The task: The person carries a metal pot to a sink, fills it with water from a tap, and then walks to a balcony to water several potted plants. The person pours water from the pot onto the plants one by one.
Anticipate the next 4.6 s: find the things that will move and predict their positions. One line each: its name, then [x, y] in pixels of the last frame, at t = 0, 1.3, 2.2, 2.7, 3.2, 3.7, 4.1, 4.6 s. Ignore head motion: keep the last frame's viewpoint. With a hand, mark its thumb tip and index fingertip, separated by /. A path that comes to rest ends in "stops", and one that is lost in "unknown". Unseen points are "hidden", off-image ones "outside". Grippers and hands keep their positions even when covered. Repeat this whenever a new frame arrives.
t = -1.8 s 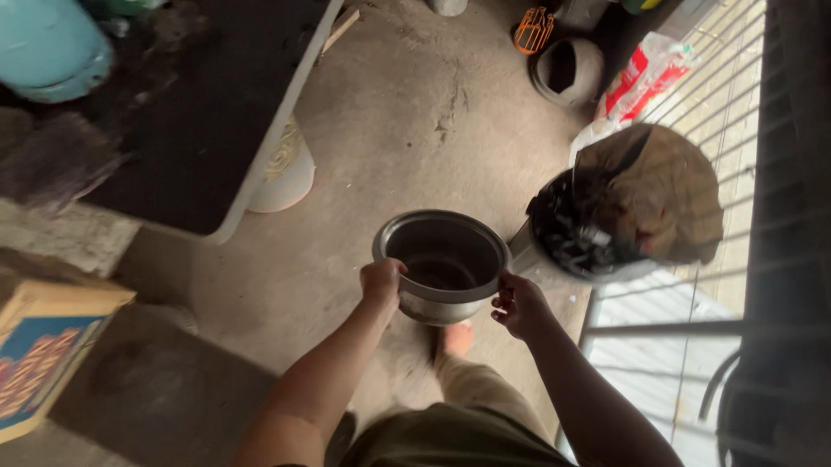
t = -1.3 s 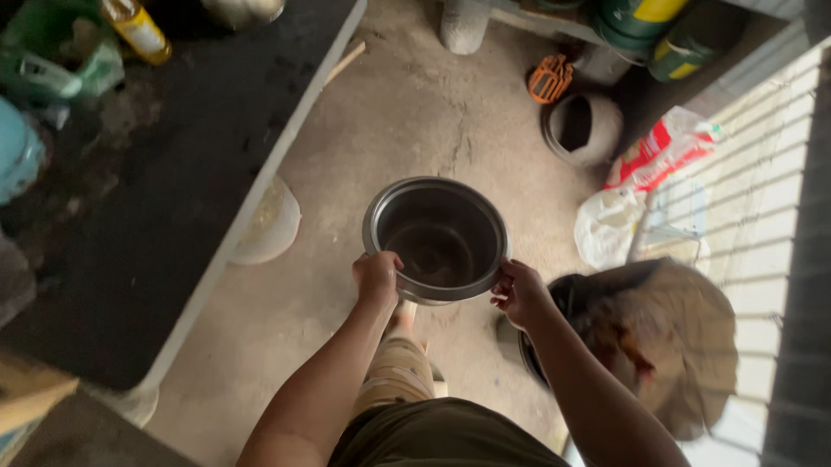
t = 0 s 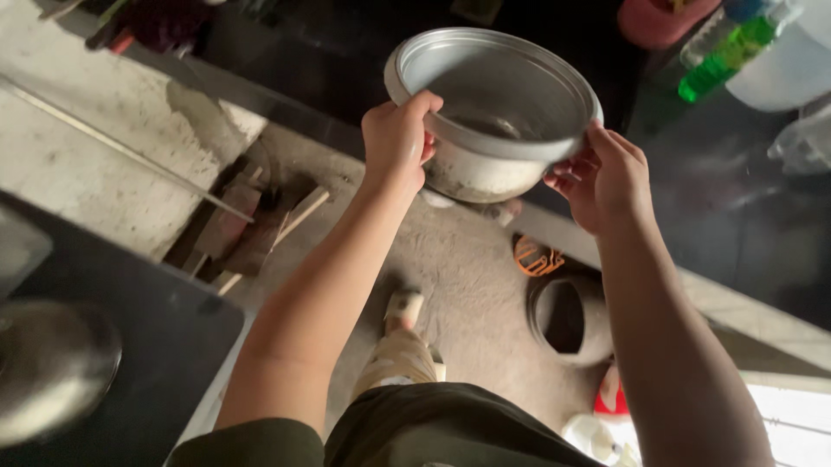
metal pot: [492, 110] outside outside outside outside outside outside outside
left hand: [436, 100]/[427, 115] outside outside outside outside outside outside outside
right hand: [600, 120]/[580, 138] outside outside outside outside outside outside outside

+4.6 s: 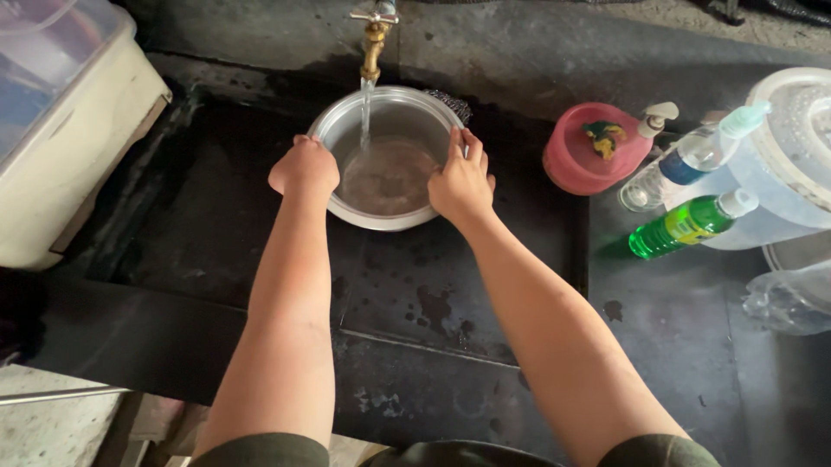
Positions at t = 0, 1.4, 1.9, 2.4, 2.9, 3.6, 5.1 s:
metal pot: [388, 158] [387, 158] [387, 159] [388, 158] [391, 159] [373, 168] [371, 172]
left hand: [313, 142]/[298, 143] [315, 143]/[299, 147] [317, 145]/[299, 145] [316, 149]/[298, 142] [319, 155]/[302, 149] [299, 172]/[280, 151] [302, 173]/[300, 161]
right hand: [439, 171]/[458, 127] [441, 176]/[462, 129] [439, 175]/[462, 130] [440, 176]/[461, 129] [440, 174]/[459, 127] [423, 188]/[437, 144] [432, 193]/[438, 145]

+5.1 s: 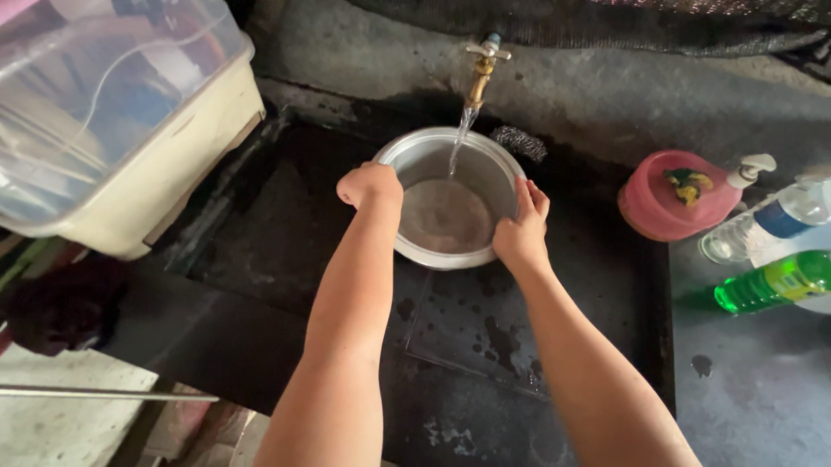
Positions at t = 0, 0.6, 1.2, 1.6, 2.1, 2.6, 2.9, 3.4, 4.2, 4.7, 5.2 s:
right hand: [511, 222]/[519, 177] [510, 225]/[521, 182] [508, 226]/[521, 182] [504, 224]/[524, 179] [488, 222]/[487, 178] [483, 236]/[471, 205] stops

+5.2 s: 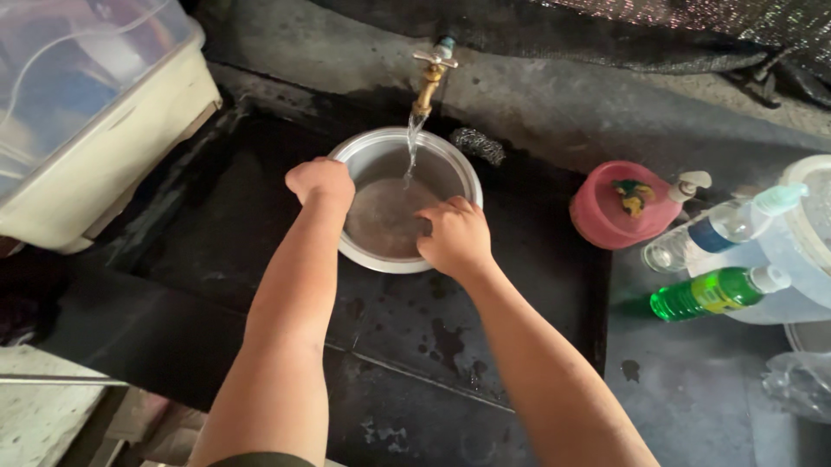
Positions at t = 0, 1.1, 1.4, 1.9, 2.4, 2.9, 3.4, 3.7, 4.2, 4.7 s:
left hand: [331, 177]/[328, 179] [449, 65]/[435, 72] [449, 58]/[442, 59] [462, 49]/[429, 69] [433, 78]/[435, 78] [431, 76]/[440, 77] [432, 76]/[438, 79] [428, 76]/[435, 80] [425, 70]/[431, 79] [426, 67]/[430, 78]
right hand: [427, 237]/[420, 216] [428, 236]/[420, 218] [424, 238]/[417, 218] [392, 182]/[402, 183] [383, 160]/[385, 147] [437, 163]/[445, 154] [451, 187]/[448, 169] [445, 187]/[445, 170] [446, 190]/[443, 175] [444, 188]/[443, 178]

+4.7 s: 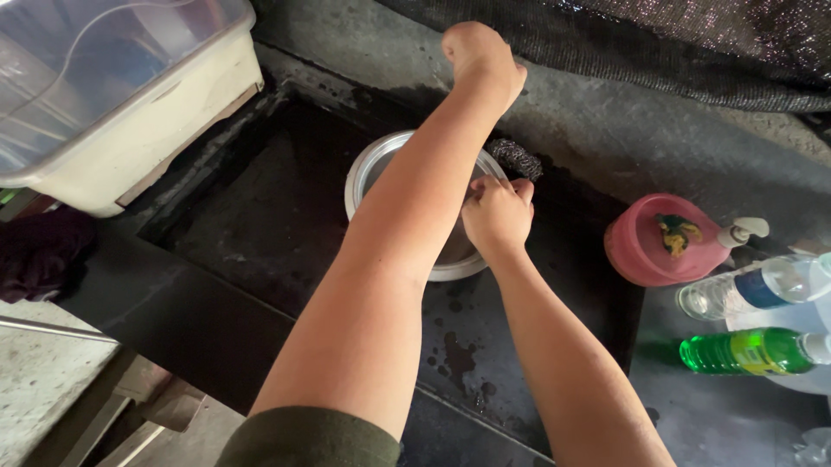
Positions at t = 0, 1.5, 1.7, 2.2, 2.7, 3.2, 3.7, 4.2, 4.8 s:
left hand: [474, 73]/[477, 85] [473, 87]/[471, 88] [480, 84]/[476, 84] [493, 69]/[490, 72] [506, 71]/[477, 63] [475, 94]/[474, 91] [494, 88]/[477, 93] [494, 83]/[483, 86] [487, 81]/[483, 88]

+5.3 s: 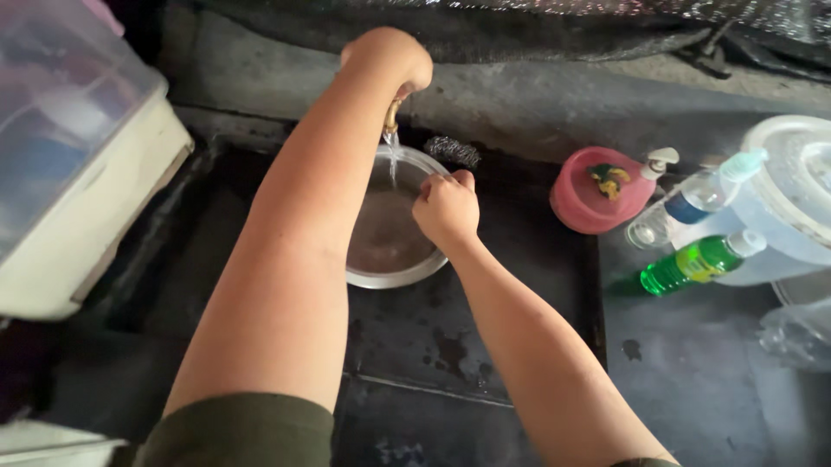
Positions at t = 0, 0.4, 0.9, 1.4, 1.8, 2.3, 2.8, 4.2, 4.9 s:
metal pot: [386, 217] [381, 217] [378, 215] [388, 217] [388, 214] [382, 214] [388, 194] [448, 267] outside
left hand: [395, 92]/[400, 97] [401, 84]/[406, 86] [404, 93]/[402, 89] [415, 81]/[401, 82] [389, 73]/[398, 86] [409, 74]/[394, 106] [415, 73]/[402, 84] [401, 88]/[378, 96] [578, 410]/[578, 430]
right hand: [428, 198]/[424, 191] [426, 197]/[424, 189] [429, 196]/[426, 187] [448, 216]/[457, 208] [443, 228]/[446, 219] [431, 237]/[436, 223] [445, 222]/[449, 203] [511, 327]/[522, 303] outside

